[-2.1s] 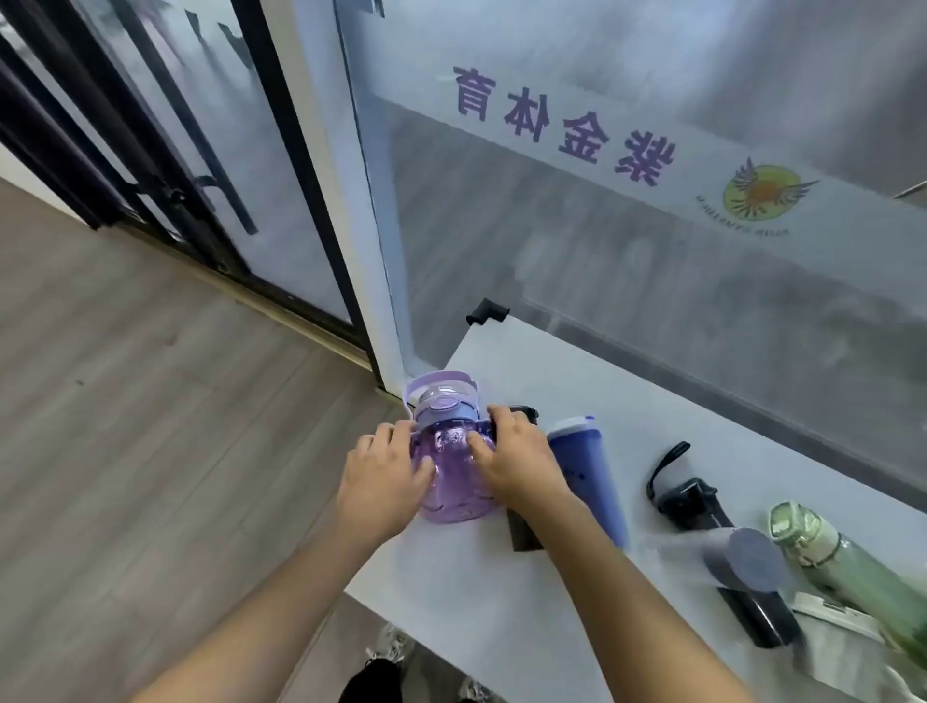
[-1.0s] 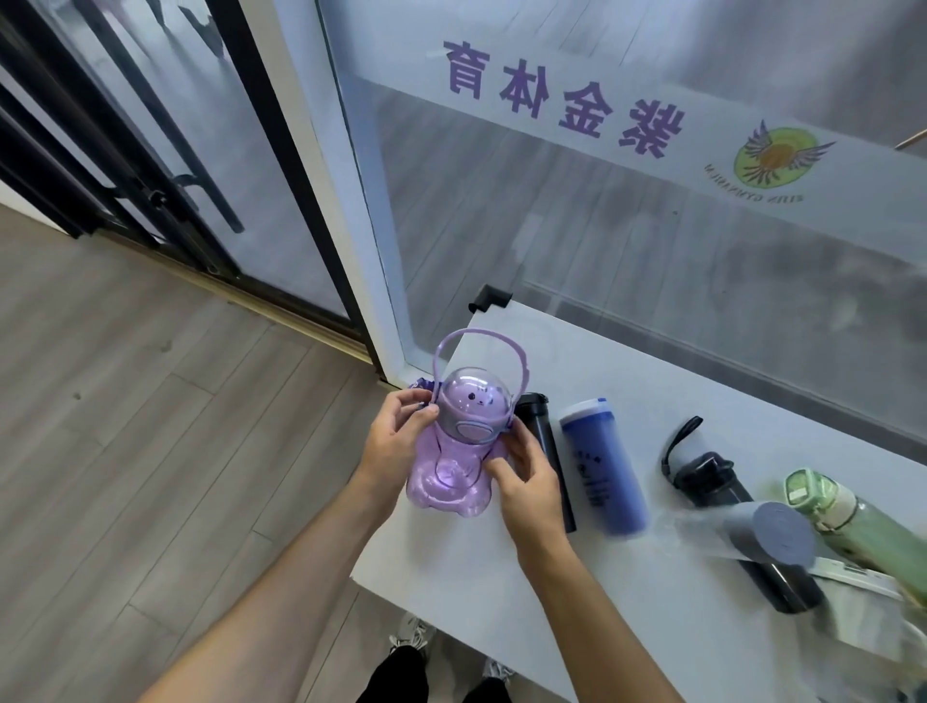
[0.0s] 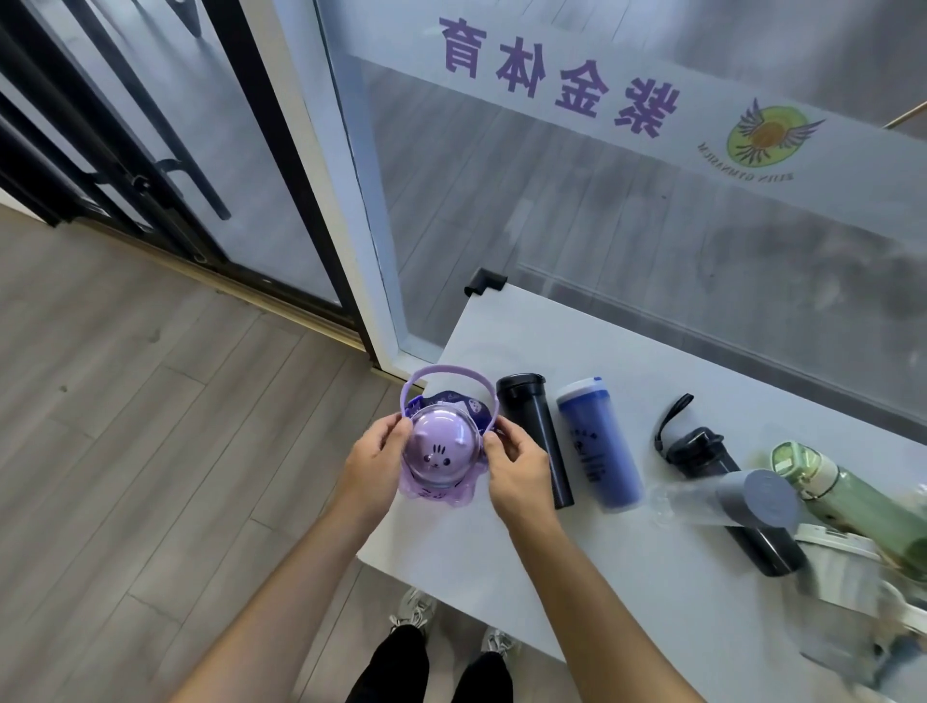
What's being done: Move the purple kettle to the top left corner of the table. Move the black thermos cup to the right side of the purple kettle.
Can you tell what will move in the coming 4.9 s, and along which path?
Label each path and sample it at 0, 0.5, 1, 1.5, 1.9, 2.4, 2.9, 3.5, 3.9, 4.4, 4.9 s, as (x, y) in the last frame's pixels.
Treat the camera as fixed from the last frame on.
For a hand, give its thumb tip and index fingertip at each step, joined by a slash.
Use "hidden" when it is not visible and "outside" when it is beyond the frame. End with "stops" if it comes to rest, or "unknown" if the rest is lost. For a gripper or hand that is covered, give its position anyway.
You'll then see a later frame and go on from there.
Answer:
large translucent purple kettle with handle: (442, 449) (445, 359) (502, 307) (513, 288) stops
plain black thermos cup: (537, 435) (537, 435) (537, 435) (537, 435) (537, 435) (537, 435) (545, 438) (566, 425) (558, 380) (590, 317) (614, 307)
left hand: (405, 422)/(419, 422) (426, 333)/(435, 333) (487, 285)/(495, 278) (505, 260)/(505, 259) (507, 262)/(506, 263) (485, 338)/(477, 327) (545, 396)/(501, 377) (582, 415)/(541, 368) (571, 411)/(533, 351) (500, 424)/(499, 389) (506, 425)/(507, 394)
right hand: (486, 436)/(483, 416) (481, 352)/(473, 328) (537, 304)/(549, 274) (550, 282)/(560, 261) (552, 278)/(559, 258) (565, 339)/(572, 325) (587, 369)/(585, 352) (563, 386)/(570, 354) (551, 395)/(564, 353) (583, 330)/(607, 287) (606, 315)/(635, 275)

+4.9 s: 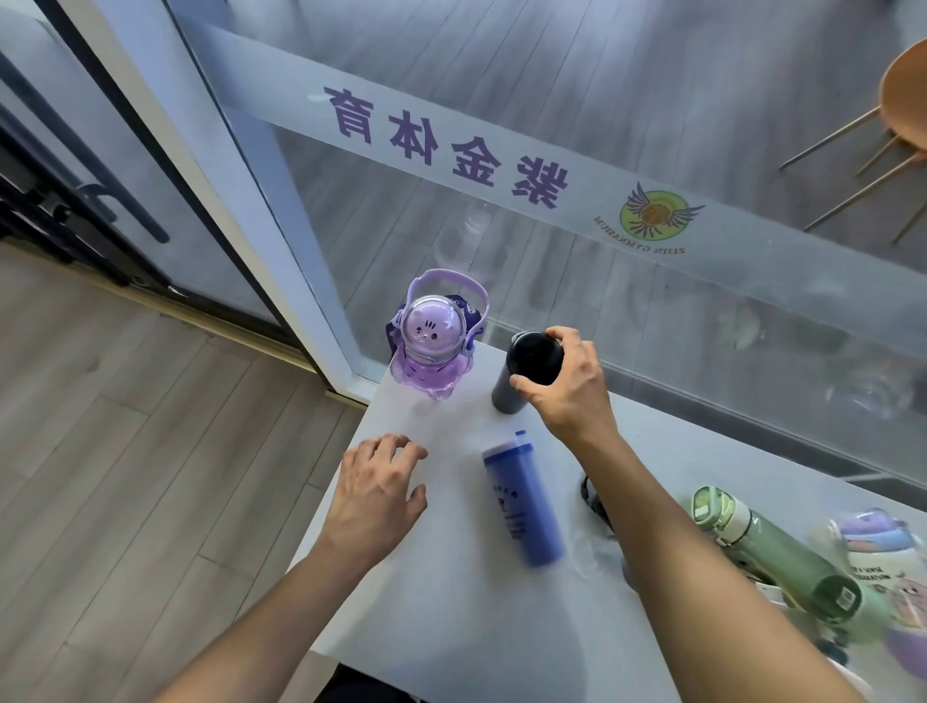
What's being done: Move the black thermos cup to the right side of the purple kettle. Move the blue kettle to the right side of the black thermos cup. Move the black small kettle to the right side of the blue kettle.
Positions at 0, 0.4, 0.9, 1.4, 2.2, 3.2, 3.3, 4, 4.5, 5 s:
blue bottle with white lid: (524, 500) (524, 500) (521, 502) (521, 489) (601, 418) (612, 406) stops
small black bottle with strap: (598, 504) (598, 504) (598, 504) (598, 504) (598, 504) (598, 504) (598, 504) (704, 507) (712, 439) (701, 437)
left hand: (417, 495)/(419, 462) (428, 499)/(429, 468) (426, 505)/(428, 474) (417, 529)/(421, 497) (483, 534)/(488, 503) (577, 527)/(579, 488) (595, 499)/(602, 450) (604, 462)/(639, 401) (600, 469)/(641, 403) (599, 475)/(639, 405)
right hand: (516, 380)/(545, 337) (513, 381)/(547, 340) (498, 455)/(545, 431) (496, 455)/(532, 428) (598, 440)/(633, 392) (643, 459)/(687, 411) (645, 487)/(675, 448) (672, 460)/(703, 437) (691, 448)/(736, 413) (686, 443)/(736, 412)

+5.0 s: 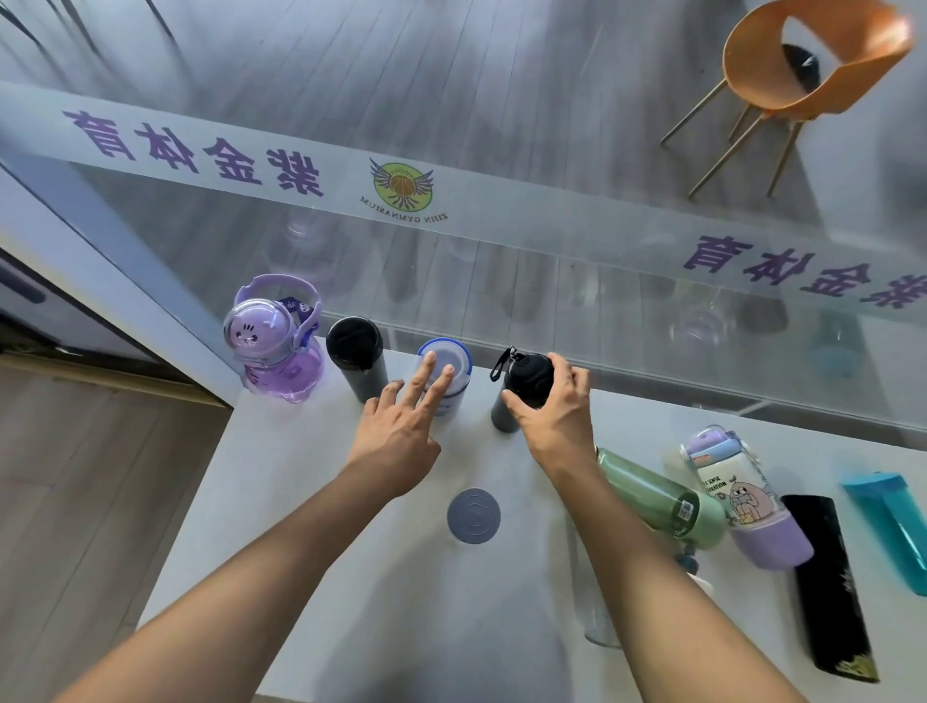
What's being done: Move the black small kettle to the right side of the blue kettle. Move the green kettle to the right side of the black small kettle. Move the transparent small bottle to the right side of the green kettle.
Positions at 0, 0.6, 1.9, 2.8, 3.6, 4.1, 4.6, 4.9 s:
green water bottle: (652, 496) (652, 496) (636, 487) (619, 398) stops
small clear bottle with grey cap: (474, 516) (474, 516) (517, 504) (513, 503) (499, 503) (561, 499) (665, 516) (733, 490)
left hand: (426, 440)/(448, 367) (442, 420)/(444, 372) (532, 522)/(536, 478) (524, 524)/(532, 485) (505, 537)/(519, 472) (571, 533)/(559, 471) (683, 553)/(677, 481) (733, 536)/(713, 464)
right hand: (504, 394)/(548, 358) (513, 408)/(572, 364) (578, 483)/(587, 447) (616, 418)/(658, 368) (612, 408)/(669, 346) (622, 509)/(639, 450) (632, 543)/(659, 494) (703, 515)/(738, 478)

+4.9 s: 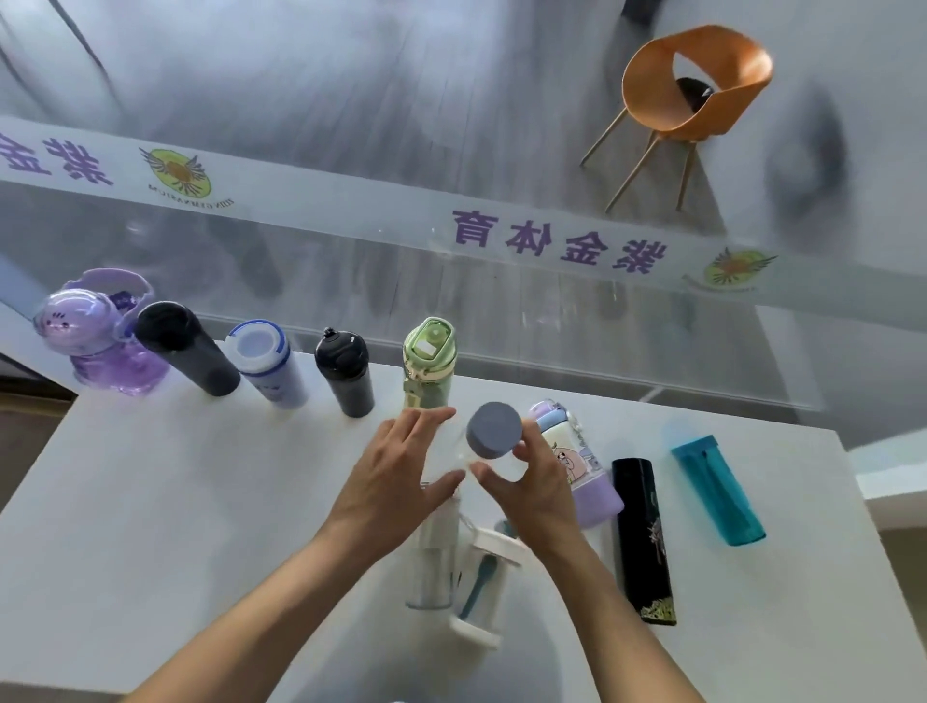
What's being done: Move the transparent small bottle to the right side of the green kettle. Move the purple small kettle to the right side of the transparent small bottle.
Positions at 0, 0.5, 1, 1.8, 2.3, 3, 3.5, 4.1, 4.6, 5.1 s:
small clear bottle with grey cap: (492, 438) (529, 417) (514, 393) stops
small purple cartoon bottle: (575, 462) (575, 462) (575, 462) (575, 462) (568, 457) (603, 413) (597, 408) stops
left hand: (466, 473)/(453, 409) (460, 510)/(450, 482) (448, 510)/(438, 486) (479, 482)/(471, 452) (524, 430)/(531, 367) (523, 432)/(531, 370) (518, 437)/(529, 373) (523, 425)/(526, 380) (561, 477)/(564, 442) (660, 534)/(649, 499)
right hand: (470, 464)/(501, 427) (516, 438)/(536, 411) (505, 412)/(524, 382) (522, 419)/(537, 382) (537, 443)/(566, 420) (577, 418)/(617, 390) (571, 419)/(616, 392) (599, 441)/(642, 400) (666, 485)/(685, 462) (722, 508)/(726, 487)

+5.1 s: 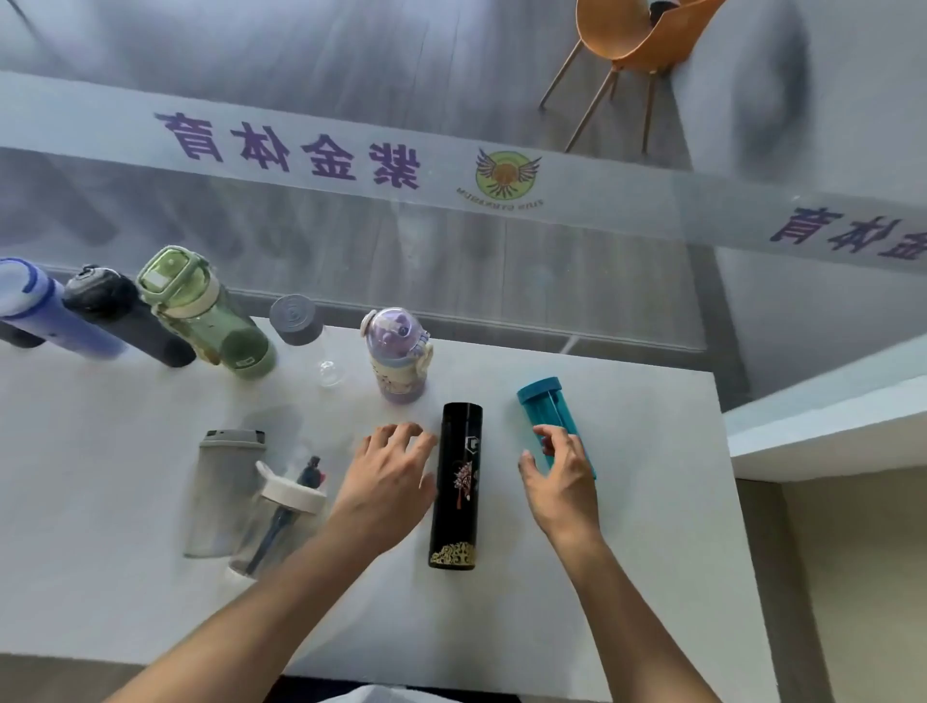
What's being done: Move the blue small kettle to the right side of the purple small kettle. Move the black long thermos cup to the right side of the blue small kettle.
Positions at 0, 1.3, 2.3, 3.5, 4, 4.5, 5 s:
small teal bottle: (550, 417) (510, 387) (482, 369) stops
long black thermos with gold pattern: (458, 486) (426, 499) (423, 498) (526, 437) (554, 382) (561, 374) (563, 375)
left hand: (430, 477)/(432, 441) (423, 545)/(449, 481) (416, 546)/(444, 479) (463, 521)/(457, 464) (463, 520)/(459, 480) (463, 522)/(460, 483) (446, 531)/(441, 491)
right hand: (525, 451)/(536, 429) (490, 399)/(518, 365) (485, 418)/(510, 380) (524, 436)/(550, 388) (550, 380)/(573, 335) (560, 372)/(584, 326) (553, 360)/(588, 312)

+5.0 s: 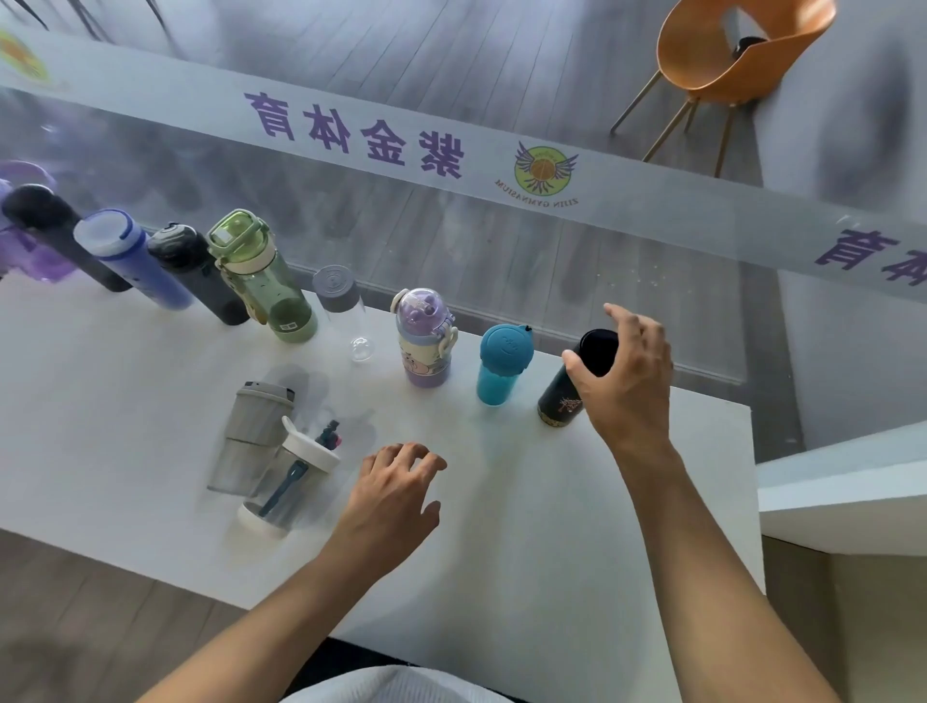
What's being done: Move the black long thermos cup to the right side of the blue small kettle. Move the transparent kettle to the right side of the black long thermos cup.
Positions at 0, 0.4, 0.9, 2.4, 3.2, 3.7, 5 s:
clear straw bottle with white lid: (291, 477) (291, 477) (291, 477) (462, 479) (655, 455) (672, 416) (695, 426)
translucent tumbler with grey lid: (251, 438) (251, 438) (251, 438) (373, 449) (528, 487) (541, 487) (679, 519)
left hand: (442, 503)/(444, 466) (350, 501)/(353, 468) (253, 478)/(254, 449) (380, 480)/(367, 400) (549, 530)/(543, 456) (557, 529)/(556, 451) (717, 567)/(712, 482)
right hand: (568, 354)/(610, 312) (446, 393)/(464, 364) (284, 458)/(342, 439) (439, 492)/(501, 454) (625, 476)/(664, 426) (645, 438)/(679, 387) (660, 553)/(692, 514)

